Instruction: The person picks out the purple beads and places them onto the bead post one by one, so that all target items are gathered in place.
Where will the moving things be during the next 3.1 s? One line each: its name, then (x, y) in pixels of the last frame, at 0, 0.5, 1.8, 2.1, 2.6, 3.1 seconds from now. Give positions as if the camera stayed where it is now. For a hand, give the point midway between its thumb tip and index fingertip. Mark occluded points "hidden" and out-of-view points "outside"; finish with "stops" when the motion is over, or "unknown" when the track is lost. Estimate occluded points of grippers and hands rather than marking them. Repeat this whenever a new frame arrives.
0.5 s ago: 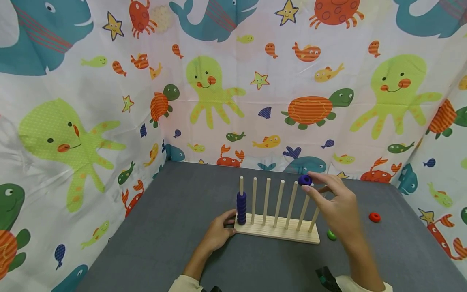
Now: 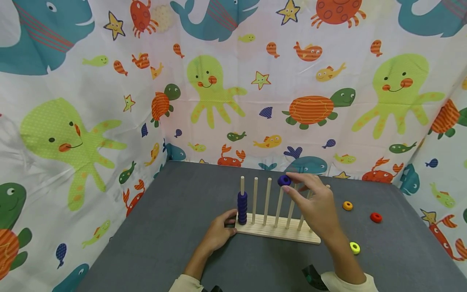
purple wooden bead: (285, 181) (269, 181) (244, 177) (244, 177) (242, 190) (242, 190)
right hand: (287, 182) (271, 182) (246, 177) (245, 176) (252, 177) (316, 177)

